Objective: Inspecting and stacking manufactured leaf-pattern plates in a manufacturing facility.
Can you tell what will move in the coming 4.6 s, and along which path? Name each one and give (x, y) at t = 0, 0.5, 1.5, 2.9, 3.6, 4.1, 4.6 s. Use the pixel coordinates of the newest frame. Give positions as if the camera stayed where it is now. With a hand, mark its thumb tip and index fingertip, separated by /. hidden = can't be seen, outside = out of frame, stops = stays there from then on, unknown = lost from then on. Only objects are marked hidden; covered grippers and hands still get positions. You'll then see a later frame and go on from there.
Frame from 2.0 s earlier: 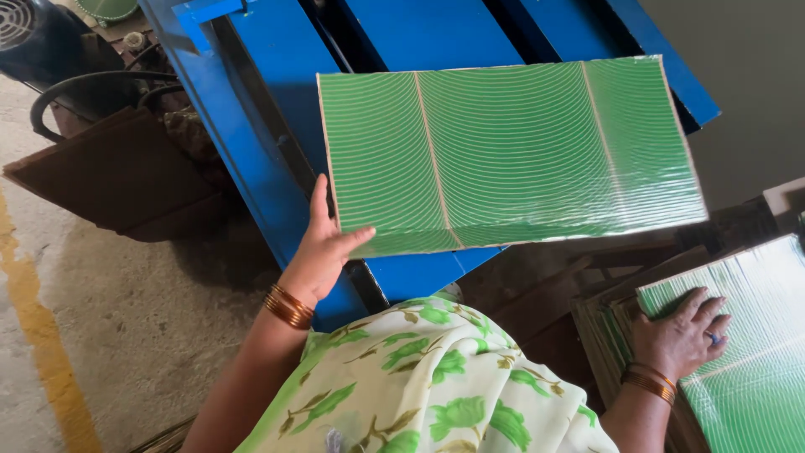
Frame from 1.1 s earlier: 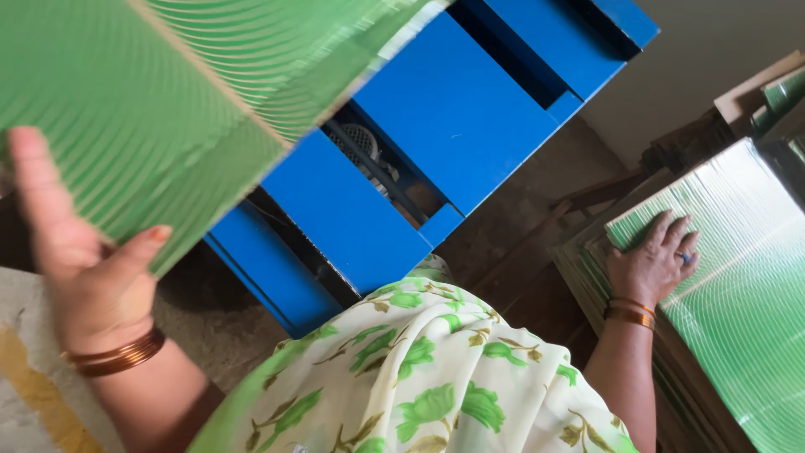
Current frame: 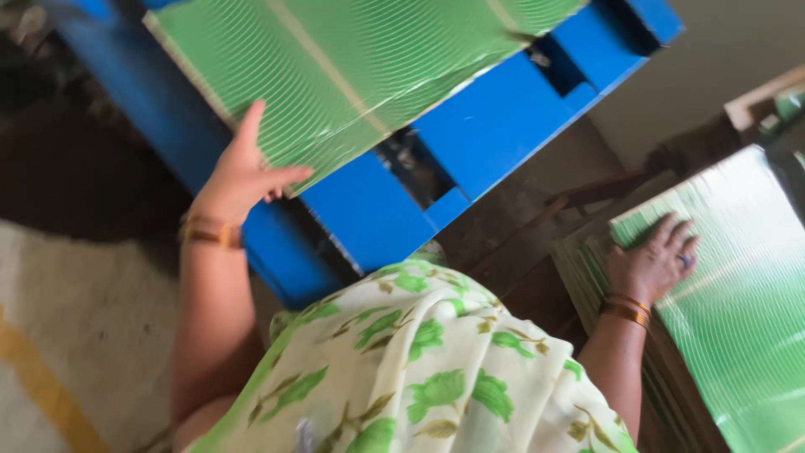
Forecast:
green leaf-pattern sheet: (377, 57) (374, 54) (383, 49) outside hidden hidden hidden
green leaf-pattern sheet: (736, 302) (736, 302) (736, 302) (736, 302) (712, 254) (721, 301) (580, 242)
left hand: (308, 176)/(262, 105) (354, 190)/(326, 137) (343, 180)/(329, 142) (232, 3)/outside (287, 63)/(266, 47) (396, 177)/(407, 154) (440, 170)/(459, 144)
right hand: (612, 242)/(679, 213) (610, 246)/(673, 214) (609, 251)/(674, 217) (605, 239)/(669, 211) (629, 233)/(658, 229) (646, 254)/(670, 243) (617, 284)/(609, 234)

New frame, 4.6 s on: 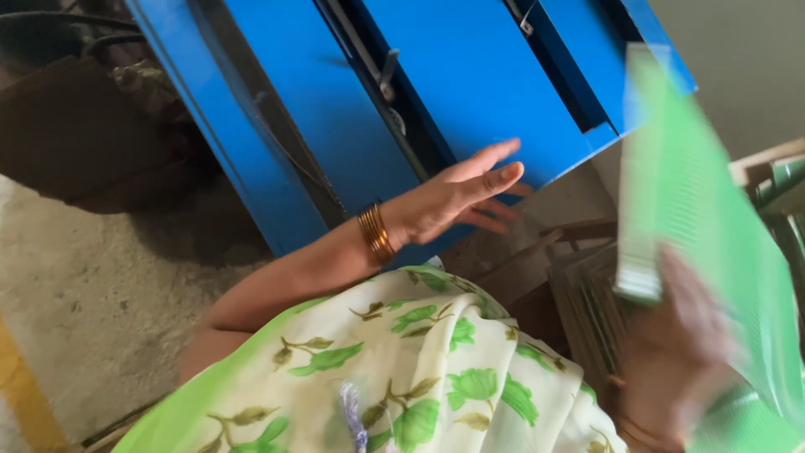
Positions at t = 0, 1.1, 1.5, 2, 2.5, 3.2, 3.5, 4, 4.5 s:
green leaf-pattern sheet: (704, 239) (435, 82) (423, 92) (419, 80) outside stops
green leaf-pattern sheet: (748, 430) (748, 430) (748, 430) (783, 337) (710, 221) (566, 111) (583, 110) (584, 112) (573, 100)
green leaf-pattern sheet: hidden hidden hidden outside outside (727, 334) (712, 323) (713, 328) (727, 344)
left hand: (505, 174)/(515, 154) (330, 152)/(294, 89) (350, 140)/(315, 103) (381, 205)/(395, 123) (481, 179)/(491, 175) (367, 177)/(374, 158) (370, 178)/(380, 164) (370, 176)/(382, 163) (370, 157)/(359, 106)
right hand: (659, 304)/(658, 256) (666, 267)/(680, 248) (604, 325)/(679, 295) (627, 292)/(676, 274) (516, 257)/(523, 210) (651, 308)/(672, 297) (631, 280)/(663, 255) (648, 284)/(672, 292) (657, 295)/(700, 281)

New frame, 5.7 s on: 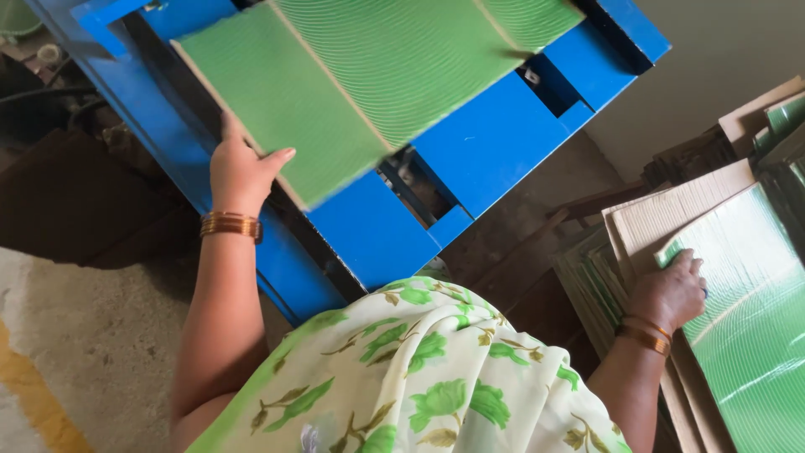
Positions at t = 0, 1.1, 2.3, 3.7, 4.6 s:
green leaf-pattern sheet: (371, 69) (233, 14) stops
green leaf-pattern sheet: (748, 327) (603, 173) (503, 115) (500, 144) (349, 44)
green leaf-pattern sheet with brown back: (673, 216) (673, 216) (730, 266) (714, 282) (737, 304)
left hand: (282, 155)/(246, 129) (414, 182)/(424, 170) (345, 232)/(354, 211) (349, 214)/(362, 196) (241, 100)/(217, 70)
right hand: (667, 276)/(690, 252) (658, 299)/(701, 283) (671, 259)/(697, 251) (668, 303)/(710, 286) (665, 299)/(711, 276)

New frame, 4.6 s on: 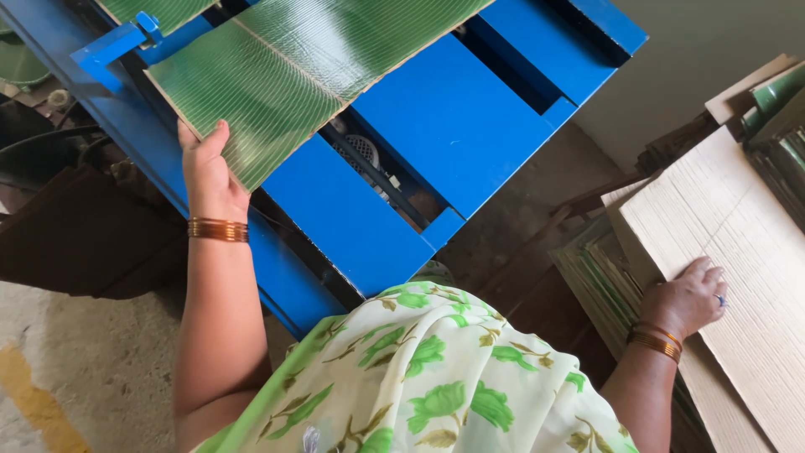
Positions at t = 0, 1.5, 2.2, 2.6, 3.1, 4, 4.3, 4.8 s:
green leaf-pattern sheet: (314, 57) (185, 29) stops
green leaf-pattern sheet with brown back: (736, 283) (433, 41) (413, 126) (443, 164) (445, 162) (450, 163) (417, 129) (367, 86)
green leaf-pattern sheet with brown back: (629, 239) (711, 253) (694, 263) (697, 255) (706, 262) stops
left hand: (221, 120)/(198, 94) (308, 154)/(309, 151) (293, 190)/(291, 179) (311, 203)/(312, 190) (312, 210)/(313, 193) (320, 237)/(318, 199) (290, 201)/(273, 159) (226, 158)/(188, 117)
right hand: (667, 285)/(711, 258) (741, 250)/(786, 244) (621, 252)/(651, 232) (638, 273)/(678, 247) (639, 269)/(681, 244) (638, 270)/(679, 244) stops

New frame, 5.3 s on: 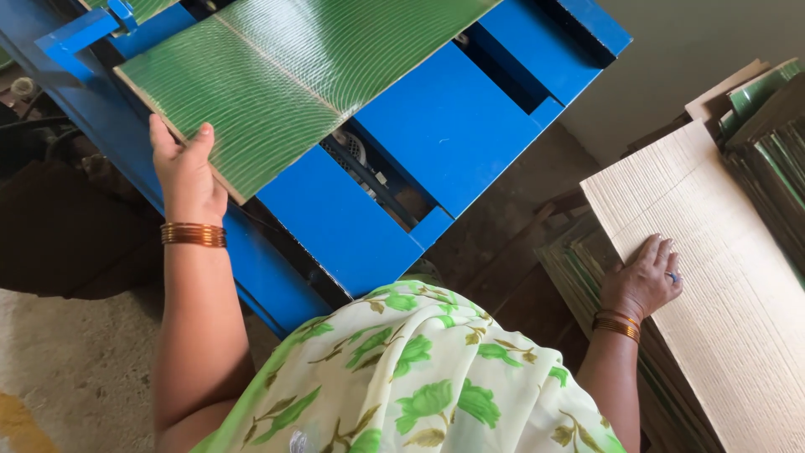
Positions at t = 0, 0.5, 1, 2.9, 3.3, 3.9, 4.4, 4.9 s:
green leaf-pattern sheet with brown back: (302, 63) (345, 80) (347, 97) hidden hidden hidden hidden hidden
green leaf-pattern sheet with brown back: (711, 277) (717, 280) (722, 229) hidden (396, 176) (439, 187) (428, 169) (302, 78)
green leaf-pattern sheet: hidden (773, 270) (773, 270) outside (753, 313) (667, 268) (692, 282) (692, 282)
left hand: (206, 125)/(167, 104) (239, 143)/(194, 121) (262, 169)/(241, 158) unknown
right hand: (619, 264)/(660, 236) (656, 252)/(670, 227) (702, 253)/(699, 209) (633, 278)/(632, 264) (608, 287)/(646, 263) (623, 284)/(676, 257) stops

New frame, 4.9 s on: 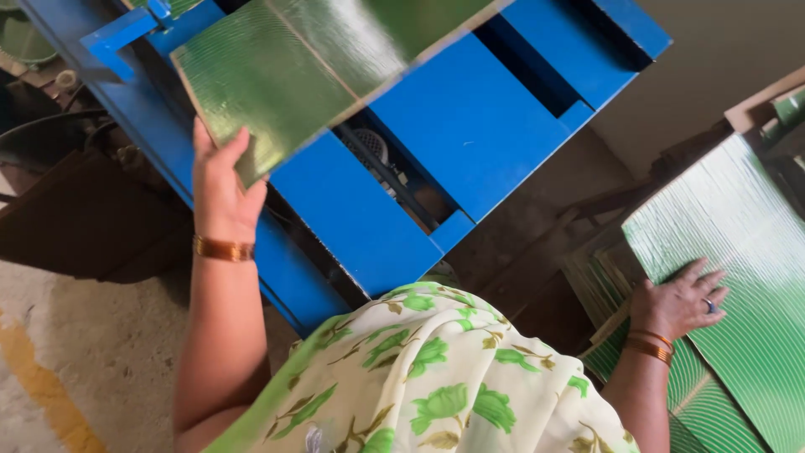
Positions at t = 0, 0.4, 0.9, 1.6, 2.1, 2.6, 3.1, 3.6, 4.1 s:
green leaf-pattern sheet with brown back: (327, 57) (336, 60) (364, 84) (355, 115) hidden hidden hidden hidden hidden
green leaf-pattern sheet: (736, 283) (736, 283) (763, 304) (648, 210) (454, 148) (408, 133) (414, 155) (441, 152) (484, 156)
green leaf-pattern sheet: (698, 409) (698, 409) (698, 409) (698, 409) (698, 409) outside outside (803, 316) (726, 282)
left hand: (244, 131)/(217, 93) (259, 134)/(226, 111) (282, 164)/(224, 140) (418, 183)/(449, 187) unknown
right hand: (646, 282)/(711, 259) (646, 281)/(707, 257) (670, 277)/(712, 248) (543, 273)/(547, 215) (623, 360)/(711, 306) (649, 298)/(687, 274) (574, 299)/(628, 247) (680, 302)/(685, 282) (678, 296)/(684, 286)

